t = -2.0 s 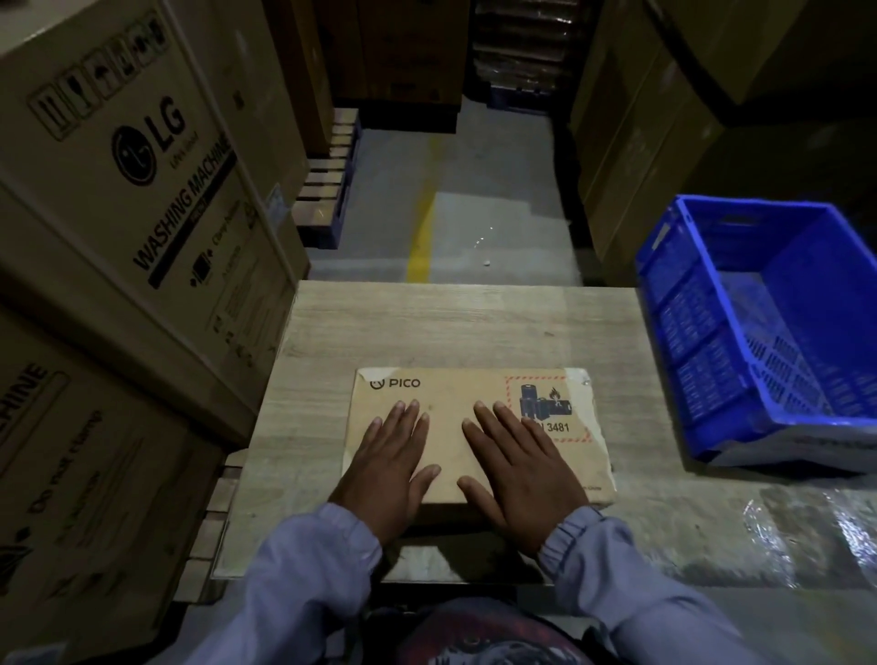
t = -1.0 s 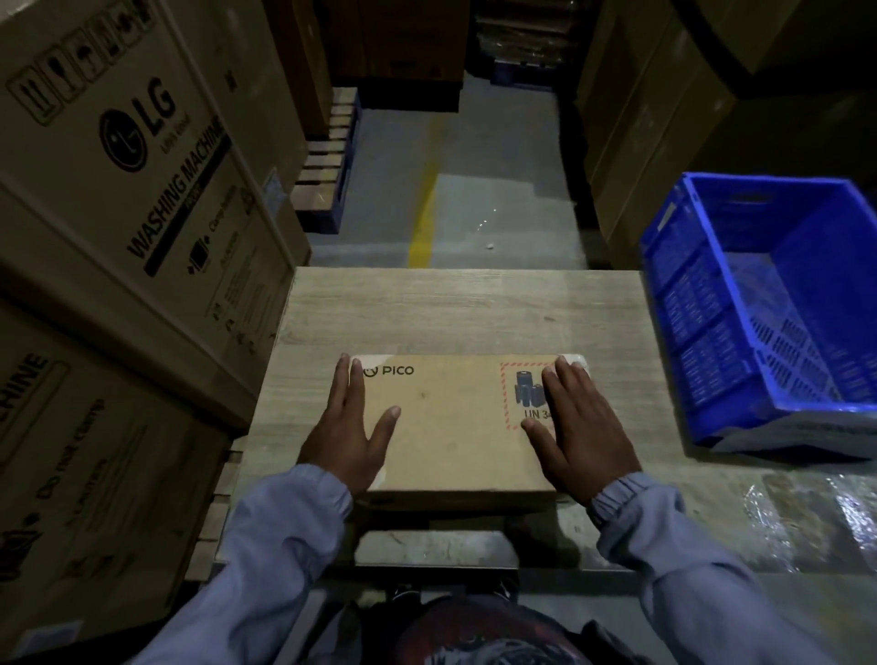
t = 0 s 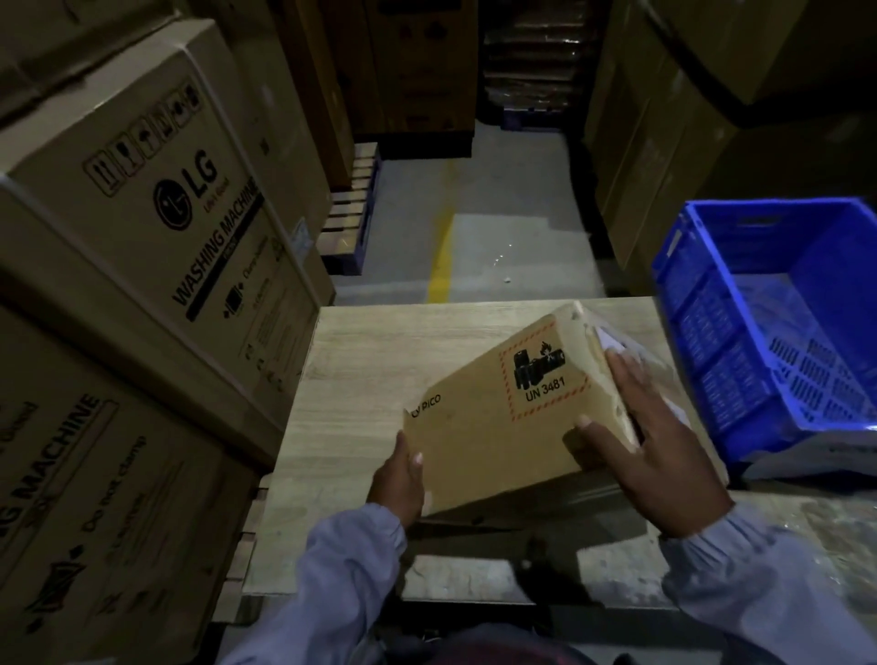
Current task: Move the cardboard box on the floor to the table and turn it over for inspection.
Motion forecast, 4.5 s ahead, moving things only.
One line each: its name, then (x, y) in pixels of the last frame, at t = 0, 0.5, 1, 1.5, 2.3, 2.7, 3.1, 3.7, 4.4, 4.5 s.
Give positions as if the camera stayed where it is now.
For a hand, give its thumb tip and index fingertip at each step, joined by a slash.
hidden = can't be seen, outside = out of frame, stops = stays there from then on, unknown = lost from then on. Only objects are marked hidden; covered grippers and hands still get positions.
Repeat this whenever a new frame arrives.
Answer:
brown PICO cardboard box: (528, 428) (481, 427) (454, 428) (453, 430) (453, 429) (455, 429) (462, 434) (491, 410) (475, 418) (475, 422)
left hand: (418, 454)/(401, 430) (410, 388)/(411, 369) (388, 406)/(359, 370) (420, 416)/(418, 376) (439, 410)/(440, 363) (440, 408)/(441, 357) (395, 435)/(354, 386) (423, 437)/(398, 396) (392, 435)/(366, 392) (386, 448)/(366, 409)
right hand: (585, 422)/(611, 345) (535, 449)/(535, 393) (513, 441)/(526, 393) (486, 432)/(497, 385) (470, 405)/(478, 354) (477, 398)/(485, 350) (547, 434)/(560, 393) (563, 383)/(561, 343) (498, 481)/(507, 420) (499, 481)/(507, 426)

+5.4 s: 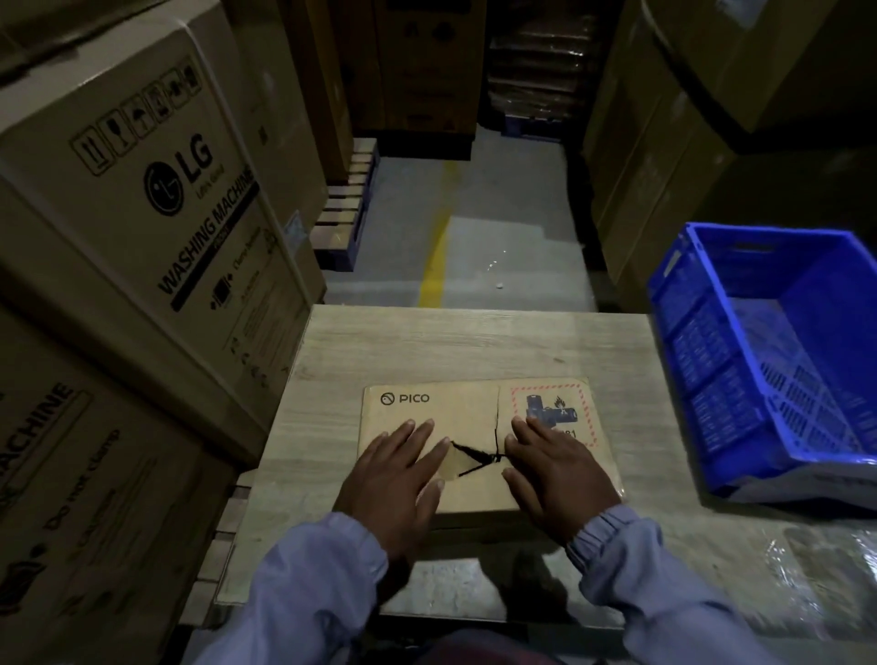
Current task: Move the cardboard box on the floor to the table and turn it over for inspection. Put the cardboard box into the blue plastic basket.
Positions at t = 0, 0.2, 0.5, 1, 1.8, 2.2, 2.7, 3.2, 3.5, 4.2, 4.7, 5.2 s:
brown PICO cardboard box: (484, 450) (483, 449) (481, 450) (481, 452) (484, 462) (485, 473) (487, 479) (481, 482) (484, 505) (514, 585) outside outside
left hand: (441, 482)/(446, 440) (452, 456)/(435, 389) (450, 451)/(427, 388) (412, 422)/(398, 430) (385, 473)/(370, 476) (398, 511)/(361, 462) (440, 463)/(438, 377) (431, 483)/(408, 398) (445, 528)/(384, 478) (452, 593)/(426, 570) outside outside
right hand: (509, 471)/(510, 448) (512, 440)/(532, 390) (509, 444)/(534, 388) (550, 416)/(567, 419) (583, 466)/(598, 472) (579, 505)/(597, 498) (541, 525)/(544, 558) (519, 532)/(520, 534) (535, 507)/(536, 493) (568, 545)/(560, 550) outside outside

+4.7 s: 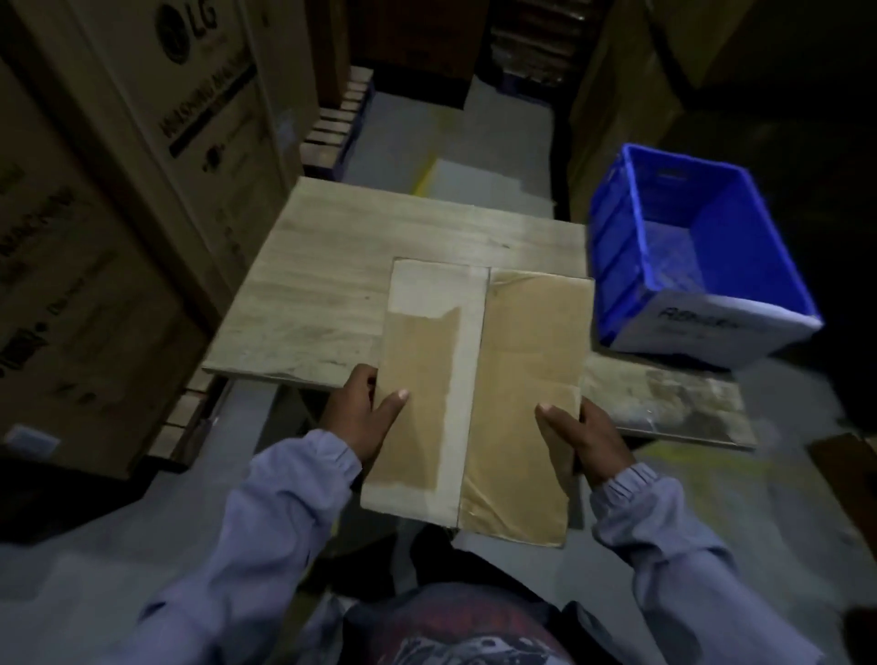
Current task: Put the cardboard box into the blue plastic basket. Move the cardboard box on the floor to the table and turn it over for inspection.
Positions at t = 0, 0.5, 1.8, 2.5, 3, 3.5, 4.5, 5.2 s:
brown PICO cardboard box: (480, 398) (641, 437) outside (771, 146) (715, 162) (713, 167) (704, 191) (704, 191)
left hand: (405, 391)/(386, 388) (546, 409)/(518, 390) (833, 153)/(819, 126) (699, 165)/(697, 148) (658, 189)/(649, 173) (647, 195)/(641, 187) (664, 292)/(643, 280) (648, 565)/(621, 536)
right hand: (535, 402)/(540, 395) (723, 472)/(695, 435) outside (791, 198)/(786, 181) (740, 217)/(748, 181) (741, 218)/(749, 185) (742, 326)/(737, 300) (703, 525)/(675, 488)

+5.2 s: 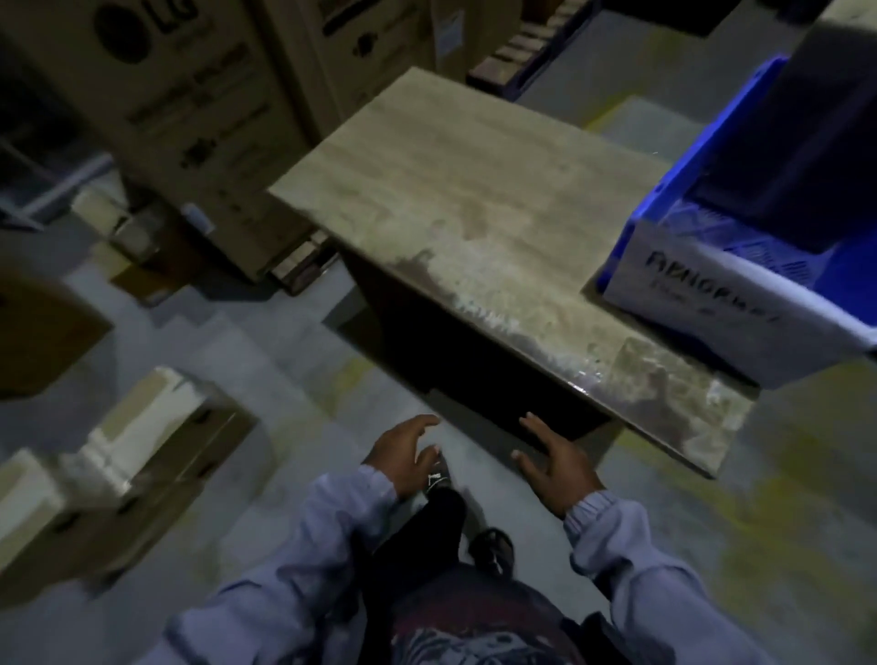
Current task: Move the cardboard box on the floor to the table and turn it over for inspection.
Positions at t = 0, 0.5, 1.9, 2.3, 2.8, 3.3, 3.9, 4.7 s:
brown PICO cardboard box: (34, 521) (34, 521) (34, 521) (34, 521) (33, 525) (33, 529) outside (72, 377)
left hand: (436, 447)/(437, 420) (277, 551)/(282, 528) outside outside outside outside outside outside
right hand: (515, 452)/(521, 417) (351, 550)/(352, 510) outside outside (11, 496)/(40, 481) (7, 509)/(16, 511) outside (24, 425)/(68, 408)

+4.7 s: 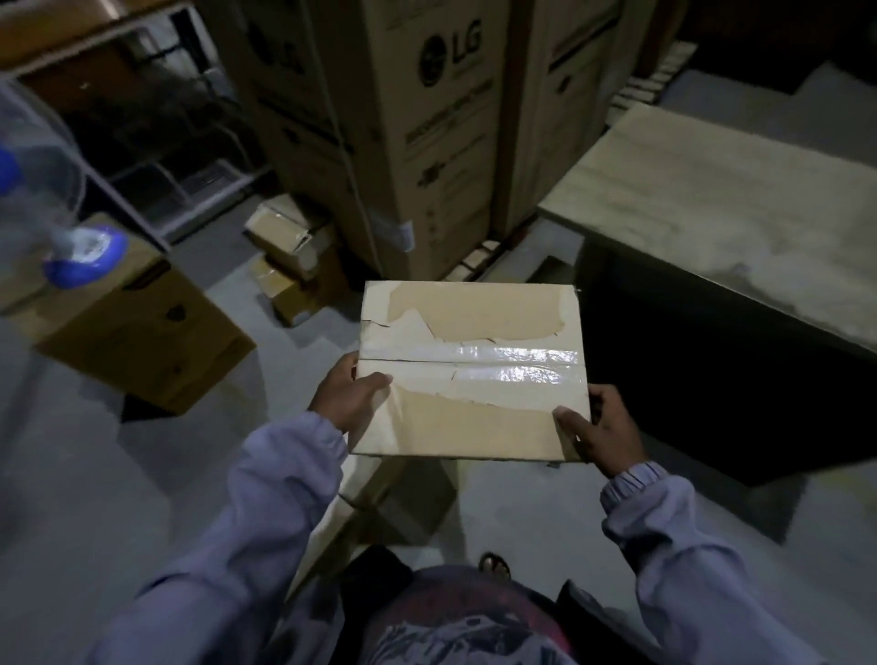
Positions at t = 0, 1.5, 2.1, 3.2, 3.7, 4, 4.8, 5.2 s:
brown PICO cardboard box: (470, 370) (759, 191) (764, 188) (783, 167) (782, 167) (762, 196) (763, 192) (755, 202)
left hand: (388, 372)/(380, 355) (735, 132)/(708, 139) (708, 148)/(711, 135) (748, 102)/(738, 106) (723, 107)/(724, 124) (697, 131)/(686, 159) (719, 137)/(718, 129) (710, 152)/(704, 140)
right hand: (552, 408)/(576, 394) (857, 212)/(875, 204) (848, 190)/(865, 189) outside outside unknown

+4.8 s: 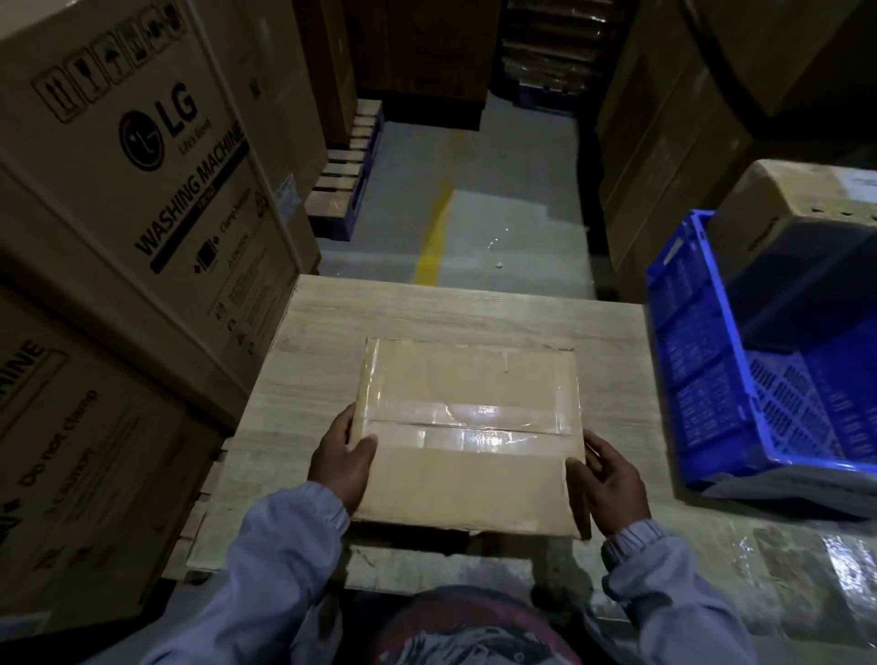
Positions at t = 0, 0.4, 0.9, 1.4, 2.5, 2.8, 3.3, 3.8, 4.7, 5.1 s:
brown PICO cardboard box: (469, 435) (468, 441) (468, 438) (482, 433) (514, 405) (484, 401) (462, 402) (451, 381) (417, 391) (459, 388)
left hand: (373, 437)/(371, 406) (375, 447)/(365, 415) (356, 426)/(348, 440) (361, 402)/(376, 409) (401, 415)/(395, 398) (389, 368)/(403, 348) (373, 400)/(397, 391) (344, 369)/(359, 371) (305, 363)/(316, 351) (351, 393)/(353, 371)
right hand: (573, 468)/(576, 434) (565, 470)/(570, 446) (589, 461)/(567, 487) (606, 437)/(592, 429) (592, 400)/(579, 350) (538, 424)/(549, 366) (551, 396)/(547, 364) (527, 382)/(547, 327) (515, 410)/(510, 411) (564, 391)/(566, 359)

